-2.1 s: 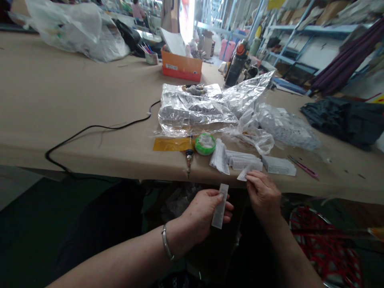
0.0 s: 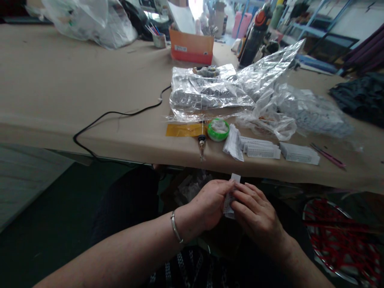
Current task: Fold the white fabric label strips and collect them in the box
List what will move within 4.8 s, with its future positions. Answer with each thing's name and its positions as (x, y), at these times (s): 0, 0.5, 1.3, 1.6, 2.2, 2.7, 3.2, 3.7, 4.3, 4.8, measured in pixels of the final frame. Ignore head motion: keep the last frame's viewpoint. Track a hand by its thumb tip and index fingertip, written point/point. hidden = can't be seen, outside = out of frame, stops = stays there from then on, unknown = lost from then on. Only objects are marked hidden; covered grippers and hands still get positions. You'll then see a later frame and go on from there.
white fabric label strip: (232, 194) (231, 214) (220, 213) (216, 214) (208, 211) (200, 204) (197, 180) (199, 173) (199, 169) hidden
left hand: (243, 184)/(244, 190) (242, 201)/(245, 213) (234, 203)/(233, 214) (230, 202)/(230, 212) (219, 197)/(219, 208) (210, 190)/(210, 202) (199, 173)/(203, 176) (196, 167)/(200, 173) (196, 163)/(200, 169) (194, 178)/(199, 173)
right hand: (237, 208)/(230, 207) (244, 211)/(232, 191) (230, 205)/(226, 187) (225, 204)/(221, 188) (218, 196)/(215, 183) (206, 187)/(209, 189) (202, 172)/(206, 176) (203, 167)/(204, 171) (203, 164)/(204, 168) (235, 166)/(237, 154)

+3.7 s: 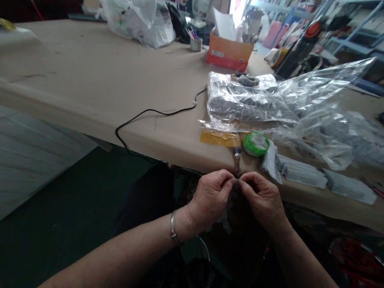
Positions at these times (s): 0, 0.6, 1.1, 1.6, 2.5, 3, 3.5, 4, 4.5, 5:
white fabric label strip: hidden hidden hidden (279, 194) (283, 162) (285, 169) (274, 215) (264, 219) (274, 226) (266, 224)
white fabric label strip: hidden hidden hidden hidden hidden hidden hidden (299, 184) (272, 233) hidden
left hand: (233, 181)/(236, 188) (233, 176)/(236, 184) (225, 191)/(229, 185) (275, 198)/(278, 209) (288, 205)/(285, 213) (282, 202)/(281, 212) (286, 203)/(285, 207) (277, 211)/(276, 215) (289, 220)/(291, 222) (280, 213)/(282, 217)
right hand: (239, 182)/(239, 187) (240, 179)/(239, 182) (274, 187)/(277, 174) (290, 213)/(287, 212) (285, 165)/(285, 171) (290, 175)/(286, 171) (287, 238)/(282, 229) (304, 194)/(300, 187) (279, 235)/(271, 233) (303, 223)/(307, 209)

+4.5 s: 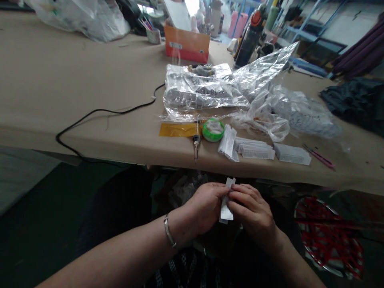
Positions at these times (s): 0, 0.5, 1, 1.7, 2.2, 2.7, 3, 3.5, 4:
white fabric label strip: (227, 200) (224, 201) (224, 201) (214, 200) (213, 211) (214, 226) (208, 215) (203, 212) (196, 189)
white fabric label strip: hidden hidden (290, 164) (212, 211) hidden hidden hidden hidden hidden
left hand: (238, 192)/(240, 194) (235, 188)/(237, 191) (232, 188)/(233, 193) (224, 189)/(222, 195) (223, 195)/(227, 206) (229, 214)/(226, 236) (222, 205)/(221, 217) (215, 199)/(215, 210) (200, 190)/(204, 198)
right hand: (234, 207)/(227, 207) (254, 192)/(253, 180) (290, 172)/(287, 169) (221, 212)/(214, 214) (230, 205)/(225, 188) (226, 221)/(218, 212) (220, 209)/(216, 185) (216, 196)/(215, 189) (201, 183)/(204, 187)

